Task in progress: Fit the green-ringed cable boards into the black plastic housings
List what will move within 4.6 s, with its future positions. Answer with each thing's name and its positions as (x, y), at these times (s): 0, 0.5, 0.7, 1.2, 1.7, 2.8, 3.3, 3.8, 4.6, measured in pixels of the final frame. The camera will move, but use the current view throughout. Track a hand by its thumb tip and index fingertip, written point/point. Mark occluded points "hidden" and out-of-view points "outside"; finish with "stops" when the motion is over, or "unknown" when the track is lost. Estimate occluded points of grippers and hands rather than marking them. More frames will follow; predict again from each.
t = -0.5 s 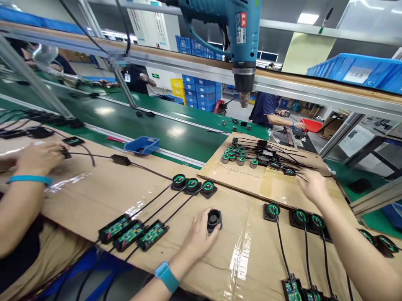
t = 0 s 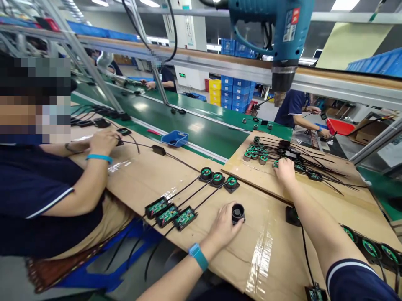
black plastic housing: (237, 213) (237, 210) (234, 210) (236, 216) (238, 218) (232, 212) (230, 208) (228, 207) (171, 201)
green-ringed cable board: (276, 165) (267, 176) (250, 202) (237, 218) (239, 218) (233, 212) (231, 209) (228, 205) (171, 195)
left hand: (240, 220)/(237, 204) (241, 218)/(236, 204) (237, 217)/(234, 204) (233, 221)/(236, 211) (242, 229)/(235, 209) (235, 218)/(233, 210) (232, 215)/(232, 207) (232, 210)/(228, 201) (179, 211)/(178, 192)
right hand: (276, 168)/(278, 164) (262, 180)/(268, 169) (244, 207)/(248, 194) (233, 224)/(237, 214) (239, 222)/(239, 211) (253, 223)/(255, 222) (267, 256)/(259, 228) (240, 283)/(242, 265) (246, 217)/(244, 219)

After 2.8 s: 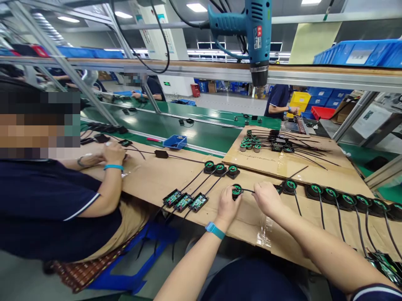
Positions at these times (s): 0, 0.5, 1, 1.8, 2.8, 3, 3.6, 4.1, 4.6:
black plastic housing: (236, 192) (234, 190) (232, 189) (184, 187) (195, 167) (195, 167) (194, 162) stops
green-ringed cable board: (237, 190) (235, 189) (231, 186) (184, 181) (194, 164) (195, 164) (193, 159) stops
left hand: (239, 194)/(236, 188) (236, 193)/(235, 187) (235, 188)/(231, 183) (193, 188)/(190, 176) (194, 166)/(194, 158) (200, 166)/(199, 158) (239, 218)/(242, 198) (238, 233)/(236, 212) unknown
right hand: (254, 193)/(255, 193) (268, 218)/(260, 199) (250, 236)/(249, 225) (248, 193)/(247, 196) (248, 193)/(247, 196) (248, 193)/(248, 195) (243, 199)/(242, 200) (244, 201)/(240, 200) (212, 209)/(217, 208)

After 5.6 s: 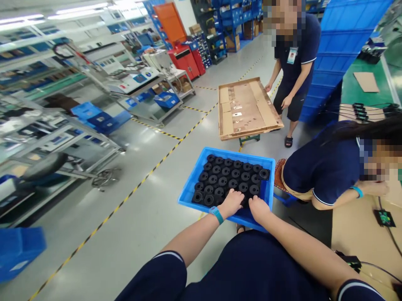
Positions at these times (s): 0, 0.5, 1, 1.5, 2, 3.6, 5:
bunch of small black plastic parts: hidden hidden hidden hidden (234, 185) (242, 192) outside
left hand: (241, 208)/(241, 202) (245, 210)/(242, 204) (234, 188)/(236, 188) (233, 189)/(236, 188) (238, 185)/(234, 183) (236, 192)/(240, 193) outside
right hand: (254, 204)/(251, 205) (253, 195)/(252, 194) (255, 195)/(252, 194) (254, 197)/(252, 196) (250, 197)/(250, 195) (246, 195)/(248, 193) outside

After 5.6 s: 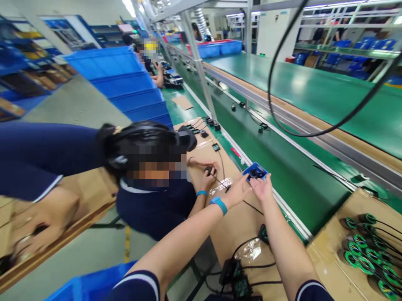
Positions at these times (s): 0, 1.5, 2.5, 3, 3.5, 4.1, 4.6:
left hand: (249, 189)/(249, 176) outside outside outside outside outside outside
right hand: (270, 173)/(258, 174) outside outside outside outside outside outside

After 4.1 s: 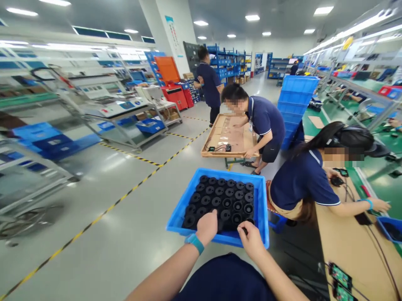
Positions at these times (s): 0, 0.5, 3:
left hand: (215, 223)/(216, 214) (211, 220)/(211, 213) outside
right hand: (241, 227)/(239, 231) (275, 248)/(272, 254) unknown

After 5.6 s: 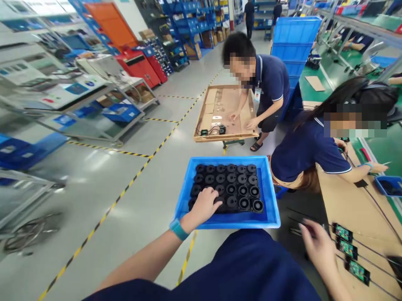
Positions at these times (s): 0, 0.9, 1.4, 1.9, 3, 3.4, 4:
black plastic housing: hidden (192, 202) (253, 204) (346, 238) (383, 231) hidden hidden
left hand: (220, 200)/(219, 197) (197, 213)/(196, 206) (254, 213)/(251, 203) (329, 242)/(332, 230) (277, 196)/(271, 194) (206, 205)/(202, 202) (209, 207)/(208, 204)

